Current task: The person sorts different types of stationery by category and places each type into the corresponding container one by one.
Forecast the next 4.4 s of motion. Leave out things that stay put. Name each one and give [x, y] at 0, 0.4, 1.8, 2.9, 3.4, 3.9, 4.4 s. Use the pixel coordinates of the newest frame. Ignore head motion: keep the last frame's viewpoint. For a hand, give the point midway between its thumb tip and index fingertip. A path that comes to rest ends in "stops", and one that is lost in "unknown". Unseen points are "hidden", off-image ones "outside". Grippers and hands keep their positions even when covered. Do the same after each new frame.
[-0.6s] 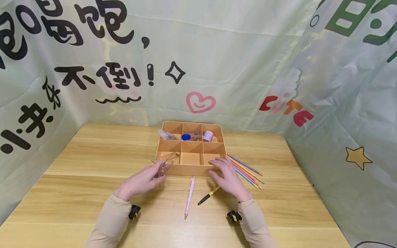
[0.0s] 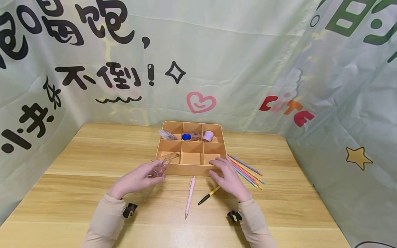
clear plastic ruler: [160, 167] [157, 174] [148, 148] [150, 150] [153, 153] [155, 155] [156, 156]
left hand: [168, 176] [167, 174] [152, 145] [154, 150] [156, 153] stops

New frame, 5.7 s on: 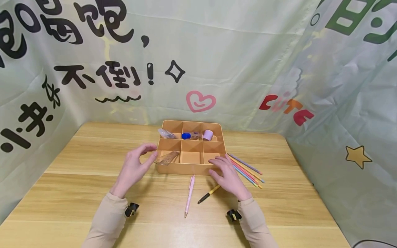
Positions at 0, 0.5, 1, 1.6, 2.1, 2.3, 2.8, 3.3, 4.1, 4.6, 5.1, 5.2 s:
left hand: [159, 152] [161, 153] [167, 156] stops

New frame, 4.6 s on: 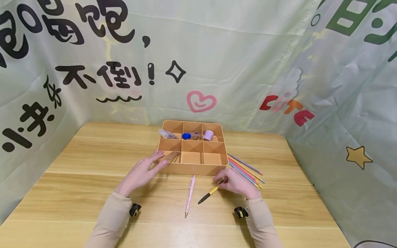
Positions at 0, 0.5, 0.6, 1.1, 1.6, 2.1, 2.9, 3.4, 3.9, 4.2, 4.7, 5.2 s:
yellow and black pen: [213, 191] [213, 191] [213, 191] [213, 192] [213, 193] [214, 195] [213, 192] [212, 186] [210, 179] [211, 178] [210, 171] [211, 160]
right hand: [219, 187] [220, 188] [221, 188] [223, 188] [226, 191] [228, 193] [226, 193] [223, 190] [222, 184] [221, 182] [221, 176] [223, 167]

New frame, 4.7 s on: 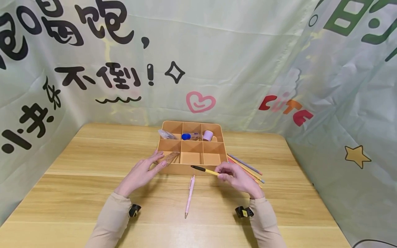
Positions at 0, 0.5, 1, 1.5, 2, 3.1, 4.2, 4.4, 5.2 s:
yellow and black pen: [209, 172] [210, 160] [215, 151] [217, 148] [219, 150] [211, 157] [208, 163] stops
right hand: [220, 176] [222, 167] [227, 160] [229, 158] [228, 157] [218, 161] [213, 165] [213, 165] [210, 168]

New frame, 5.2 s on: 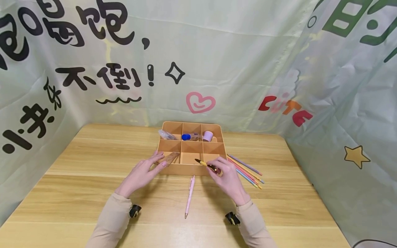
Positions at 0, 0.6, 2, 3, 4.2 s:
yellow and black pen: [207, 165] [206, 165] [195, 158] stops
right hand: [210, 168] [211, 168] [231, 158] [199, 189] [198, 194]

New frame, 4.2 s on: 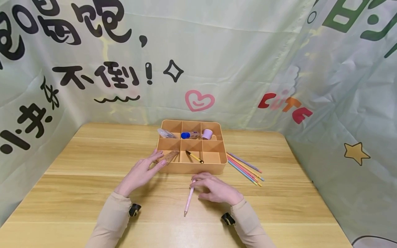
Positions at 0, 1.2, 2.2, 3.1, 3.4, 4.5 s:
pink pen: [190, 197] [196, 200] [194, 196] [192, 180] [194, 169] [205, 151]
right hand: [197, 193] [211, 197] [207, 193] [205, 179] [207, 172] [217, 159]

